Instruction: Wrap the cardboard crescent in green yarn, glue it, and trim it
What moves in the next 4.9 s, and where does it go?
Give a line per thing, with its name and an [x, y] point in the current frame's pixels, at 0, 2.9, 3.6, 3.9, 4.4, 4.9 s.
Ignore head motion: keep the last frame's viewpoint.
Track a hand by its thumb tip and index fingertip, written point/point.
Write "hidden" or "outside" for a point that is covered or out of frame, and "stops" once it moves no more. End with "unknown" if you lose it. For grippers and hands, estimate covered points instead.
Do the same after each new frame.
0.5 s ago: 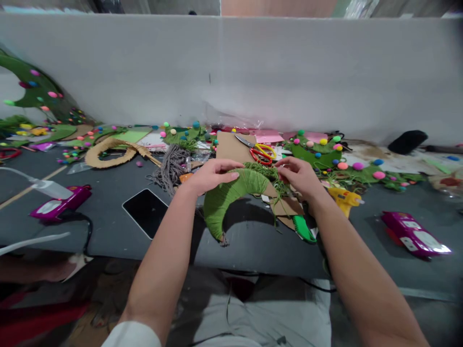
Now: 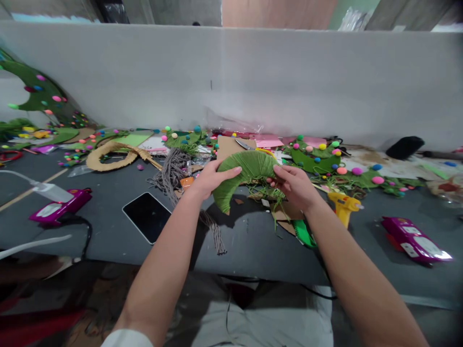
cardboard crescent wrapped in green yarn: [240, 166] [222, 170] stops
tangle of green yarn scraps: [265, 193] [265, 193] [265, 178] [265, 177] [259, 176] [257, 177]
small clump of green yarn: hidden hidden hidden [280, 176] [283, 148] [281, 144]
left hand: [242, 169]/[241, 165] [247, 179]/[249, 179] [251, 187]/[254, 187] [259, 194]/[261, 190] [253, 196]/[257, 198] [256, 169]/[253, 170]
right hand: [273, 169]/[269, 175] [363, 54]/[346, 94] [285, 176]/[287, 180] [280, 177]/[287, 182] [290, 141]/[294, 147] [284, 134]/[287, 138]

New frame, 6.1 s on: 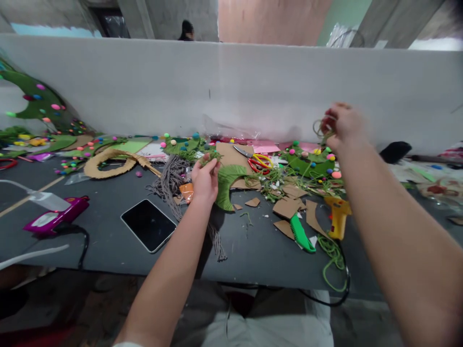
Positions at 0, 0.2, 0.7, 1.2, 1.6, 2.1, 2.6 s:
tangle of green yarn scraps: [211, 156] [235, 163] [271, 183] stops
small clump of green yarn: [323, 129] [313, 137] [289, 154] [292, 171] stops
long gray yarn strand: hidden hidden hidden hidden [221, 246] [227, 257] [227, 249]
left hand: [217, 160]/[209, 157] [242, 168]/[236, 161] [238, 173]/[242, 165] [215, 217]/[225, 216] [216, 243]/[222, 238] [214, 245]/[222, 237] [212, 236]/[216, 237]
right hand: [330, 108]/[332, 104] [317, 115]/[318, 111] [288, 161]/[289, 156] [215, 252]/[228, 249] [226, 244]/[226, 249] [238, 259]/[239, 264] [238, 249]/[237, 254]

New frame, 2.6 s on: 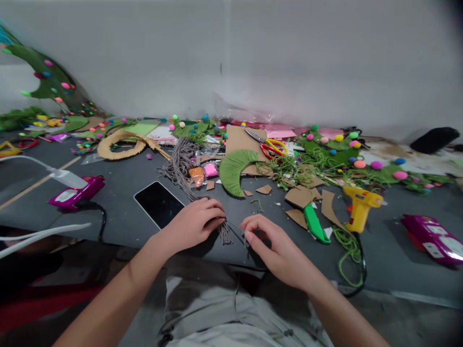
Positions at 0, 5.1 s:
long gray yarn strand: [238, 234] [322, 263]
left hand: [223, 221]/[226, 222] [271, 210]/[281, 173]
right hand: [249, 235]/[248, 239] [330, 251]/[308, 230]

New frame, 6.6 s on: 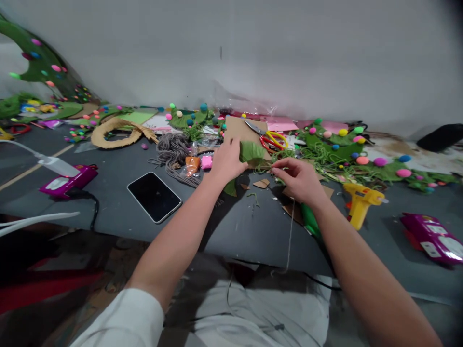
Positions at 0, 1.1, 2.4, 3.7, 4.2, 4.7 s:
cardboard crescent wrapped in green yarn: [235, 158] [234, 189] [226, 185] [235, 196] [237, 196] [238, 185]
long gray yarn strand: [292, 222] [293, 228] [287, 233] [296, 231] [294, 231] [290, 234]
left hand: [247, 163]/[241, 142] [269, 194]/[263, 172] [259, 169]/[243, 158] [267, 188]/[264, 171] [276, 199]/[271, 176] [266, 178]/[259, 160]
right hand: [273, 170]/[272, 169] [270, 180]/[271, 181] [259, 189]/[252, 187] [272, 176]/[269, 176] [278, 175]/[277, 179] [264, 179]/[267, 188]

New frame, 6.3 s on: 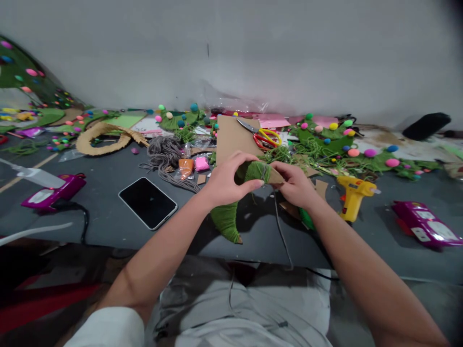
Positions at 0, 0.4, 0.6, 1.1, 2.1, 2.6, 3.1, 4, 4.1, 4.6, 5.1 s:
cardboard crescent wrapped in green yarn: [231, 188] [225, 186] [225, 195] [229, 199] [225, 189] [228, 194] [230, 197] [226, 198] [226, 199] [228, 196] [226, 190]
long gray yarn strand: [279, 222] [276, 225] [274, 225] [283, 224] [277, 234] [291, 231] [300, 228] [298, 232] [298, 230] [297, 225] [291, 237]
left hand: [261, 181]/[259, 164] [248, 170]/[243, 154] [250, 178]/[248, 162] [262, 194]/[262, 175] [247, 169]/[240, 154] [252, 177]/[247, 162] [263, 190]/[264, 169] [259, 192]/[260, 173] [260, 195]/[263, 175] [262, 190]/[262, 170] [247, 171]/[241, 154]
right hand: [265, 178]/[266, 181] [256, 186]/[252, 189] [258, 189]/[256, 191] [272, 175]/[269, 176] [255, 186]/[252, 190] [266, 177]/[261, 179] [274, 169]/[272, 171] [267, 176]/[263, 178] [268, 173]/[265, 176] [269, 170]/[267, 174] [254, 188]/[251, 191]

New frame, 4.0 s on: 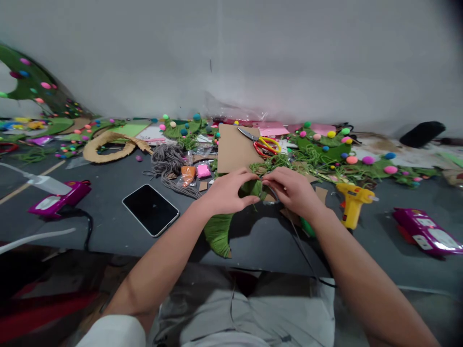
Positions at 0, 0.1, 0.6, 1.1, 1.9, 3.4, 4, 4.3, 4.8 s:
long gray yarn strand: [298, 239] [299, 237] [298, 232] [292, 244] [299, 234] [291, 235] [287, 235] [288, 232] [283, 242]
left hand: [259, 199]/[260, 181] [261, 202]/[263, 182] [262, 198]/[263, 178] [248, 178]/[242, 162] [262, 198]/[259, 179] [262, 187]/[256, 171] [262, 198]/[260, 181] [264, 197]/[260, 176] [254, 180]/[246, 165]
right hand: [267, 184]/[264, 185] [269, 181]/[266, 183] [269, 178]/[267, 182] [255, 195]/[251, 199] [272, 181]/[270, 183] [268, 184]/[266, 187] [268, 185]/[267, 188] [273, 179]/[274, 184] [257, 197]/[258, 202]

